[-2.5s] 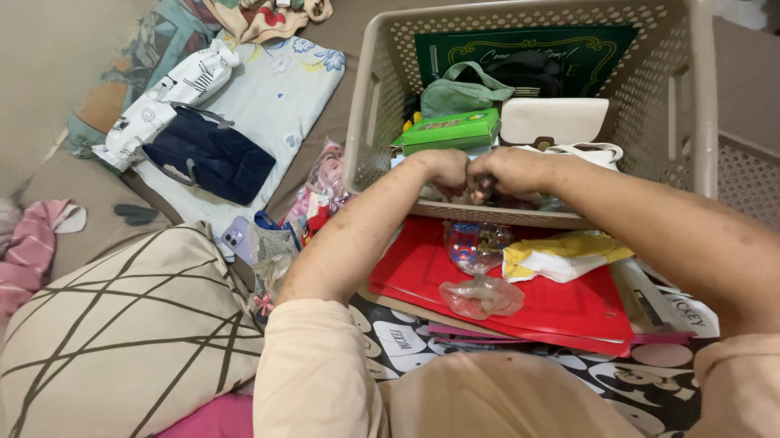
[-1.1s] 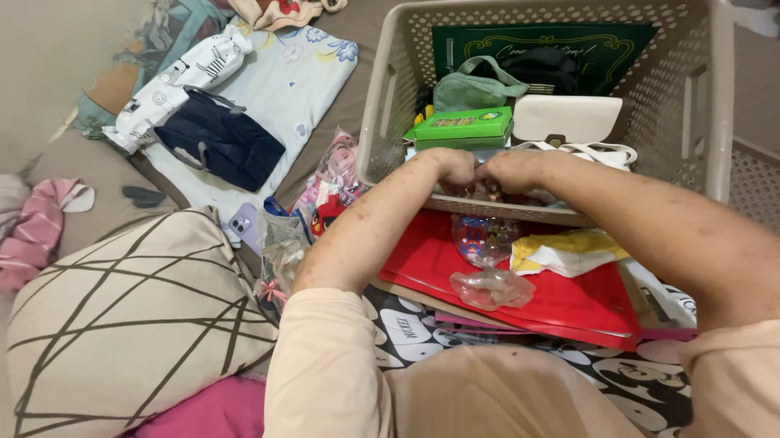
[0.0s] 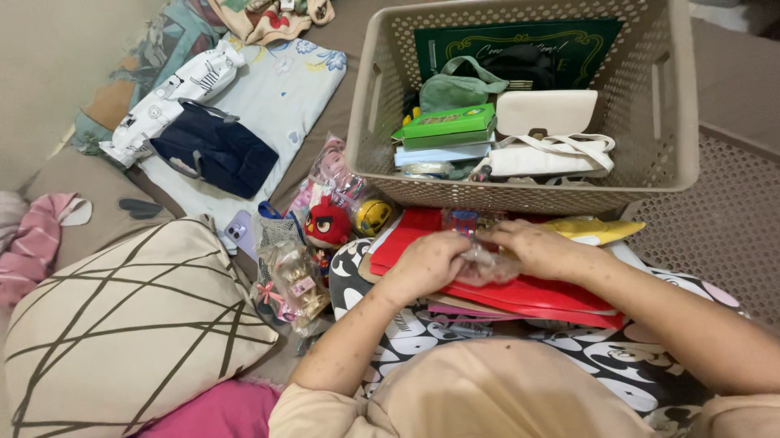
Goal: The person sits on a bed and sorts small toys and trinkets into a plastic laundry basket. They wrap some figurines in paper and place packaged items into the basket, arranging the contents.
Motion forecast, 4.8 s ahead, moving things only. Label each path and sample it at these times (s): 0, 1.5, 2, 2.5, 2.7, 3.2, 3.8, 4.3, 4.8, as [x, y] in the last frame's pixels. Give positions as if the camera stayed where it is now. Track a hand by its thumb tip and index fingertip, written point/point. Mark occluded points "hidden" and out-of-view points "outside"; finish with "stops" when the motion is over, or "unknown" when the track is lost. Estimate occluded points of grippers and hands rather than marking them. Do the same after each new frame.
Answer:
clear bag with red and blue toy: [475, 243] [476, 173] [437, 129] [437, 141] [436, 147] [445, 149] [427, 148] [419, 155] [427, 171]
left hand: [466, 258]/[469, 253] [441, 201]/[438, 162] [416, 157]/[393, 121] [404, 136]/[402, 116] [418, 142]/[416, 132] [415, 179]/[415, 167] [412, 161]/[404, 128] [410, 141]/[400, 132] [415, 161]/[419, 156]
right hand: [502, 271]/[478, 234] [536, 142]/[516, 116] [476, 93]/[470, 80] [434, 123]/[428, 113] [432, 140]/[427, 135] [441, 149]/[435, 147] [425, 157]/[418, 149] [421, 144]/[419, 156] [421, 166]/[429, 156]

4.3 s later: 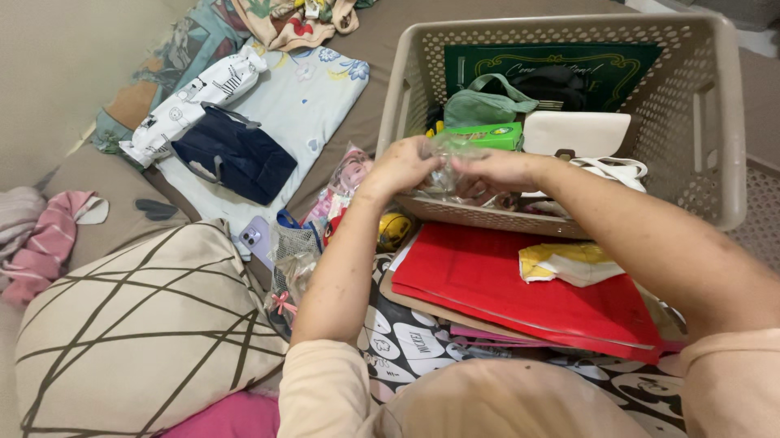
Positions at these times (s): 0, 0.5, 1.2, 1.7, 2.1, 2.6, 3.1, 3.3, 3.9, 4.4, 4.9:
clear bag with red and blue toy: [448, 176] [455, 192] [452, 179] [474, 178] [474, 182] [455, 177] [455, 192] [458, 191] [433, 178] stops
clear package of gold trinkets: [292, 275] [292, 275] [292, 275] [292, 275] [292, 275] [292, 275] [292, 275] [292, 275] [292, 275] [292, 275] [305, 314]
left hand: [442, 163]/[431, 153] [445, 183]/[448, 177] [439, 157]/[438, 149] [459, 201]/[454, 144] [462, 211]/[465, 153] [450, 153]/[458, 147] [457, 179]/[462, 156] [447, 187]/[448, 167] [365, 244]/[359, 231] [256, 340]/[242, 329] [275, 298]/[258, 294]
right hand: [453, 167]/[448, 177] [450, 188]/[457, 175] [465, 178]/[451, 164] [486, 158]/[480, 162] [487, 162]/[483, 168] [488, 162]/[482, 158] [479, 201]/[476, 180] [480, 202]/[472, 181] [434, 255]/[426, 243] [337, 336]/[330, 327] [328, 343]/[305, 310]

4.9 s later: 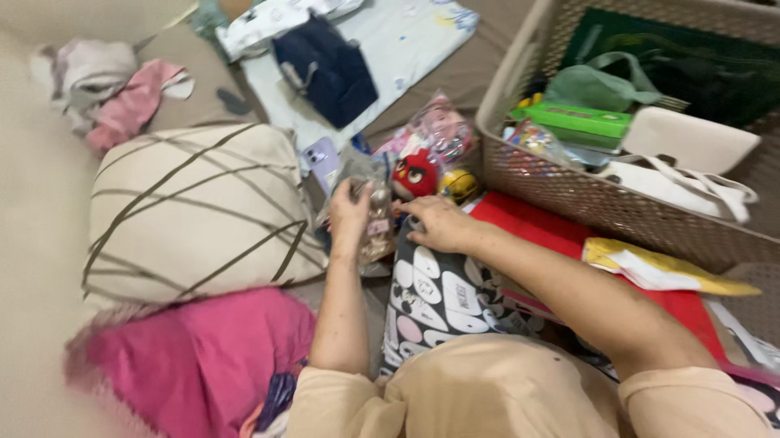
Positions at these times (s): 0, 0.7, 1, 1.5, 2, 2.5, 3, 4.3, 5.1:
clear package of gold trinkets: [374, 221] [554, 154] outside outside [717, 177] [715, 187] [702, 180] hidden hidden
Superman figure: [392, 206] [392, 206] [392, 206] [392, 206] [392, 206] [392, 206] [392, 206] [392, 206] [380, 219]
left hand: [371, 186]/[354, 179] [556, 155]/[555, 122] [721, 114]/[734, 84] outside [677, 166]/[675, 159] [707, 176]/[684, 178] [718, 149]/[695, 169] [369, 209]/[368, 198] [362, 209]/[356, 201]
right hand: [411, 239]/[398, 204] [549, 182]/[560, 127] outside outside [733, 188]/[711, 153] [731, 210]/[713, 188] [737, 194]/[724, 180] [432, 210]/[428, 201] [402, 213]/[398, 206]

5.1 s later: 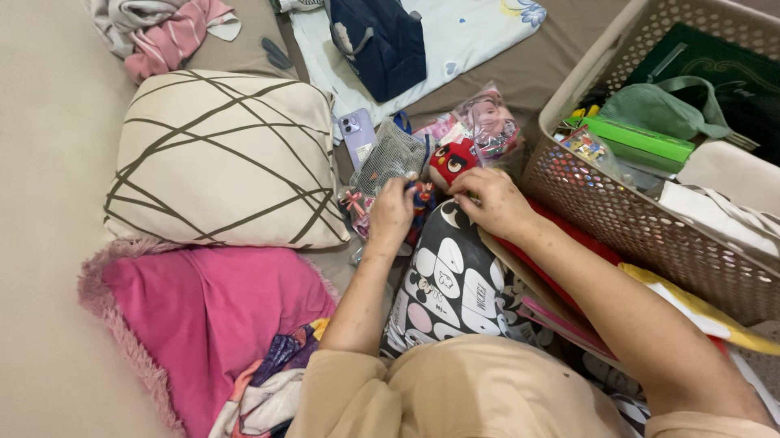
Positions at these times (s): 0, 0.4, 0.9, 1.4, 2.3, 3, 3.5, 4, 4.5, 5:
Superman figure: [418, 204] [470, 176] [756, 166] outside [697, 176] [713, 167] [700, 173] [686, 174] [710, 171] [706, 166]
left hand: [413, 189]/[409, 180] [472, 171]/[470, 160] outside outside [727, 168]/[725, 152] [664, 191]/[660, 162] [656, 185]/[635, 166] [642, 186]/[634, 170] [642, 184]/[631, 169] [646, 185]/[650, 165]
right hand: [459, 200]/[456, 193] [488, 204]/[493, 150] outside outside outside outside outside [757, 180]/[743, 159] [761, 180]/[771, 153] [732, 179]/[749, 138]

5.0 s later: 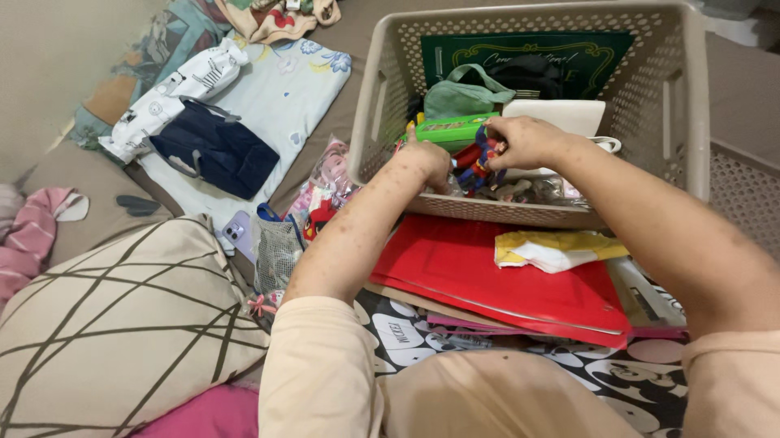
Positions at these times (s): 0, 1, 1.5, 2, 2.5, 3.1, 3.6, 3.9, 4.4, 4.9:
Superman figure: [480, 158] [466, 162] [458, 158] stops
clear bag with blue trinket: hidden hidden hidden hidden [299, 330] [285, 310] [427, 234] [484, 199] [562, 120] [538, 159]
left hand: [443, 197]/[443, 176] [452, 148]/[445, 137] [406, 212]/[387, 183] [234, 329]/[221, 323] [275, 360]/[257, 339] [226, 366]/[225, 346] [385, 298]/[370, 241] [452, 253]/[446, 213] [538, 144]/[525, 125] [517, 155]/[510, 143]
right hand: [490, 168]/[486, 130] [479, 170]/[474, 143] [428, 201]/[417, 185] [268, 318]/[252, 309] [273, 339]/[263, 329] [283, 351]/[251, 327] [395, 227]/[395, 213] [478, 177]/[471, 168] [579, 80]/[572, 78] [535, 116]/[534, 133]

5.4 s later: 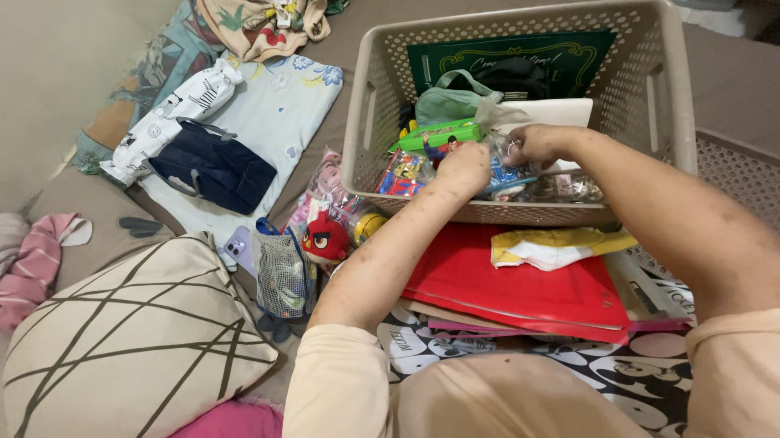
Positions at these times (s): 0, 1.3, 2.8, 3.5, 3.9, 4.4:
pink trinket package with ribbon: hidden [278, 389] [455, 235] [577, 150] [575, 169] [569, 175]
left hand: [481, 162]/[484, 157] [271, 401]/[258, 385] [420, 257]/[427, 237] [541, 147]/[536, 138] [542, 164]/[540, 156] [539, 182]/[552, 170]
right hand: [503, 161]/[508, 150] [259, 391]/[252, 379] [491, 225]/[480, 209] [602, 140]/[593, 114] [590, 161]/[586, 158] [572, 179]/[575, 162]

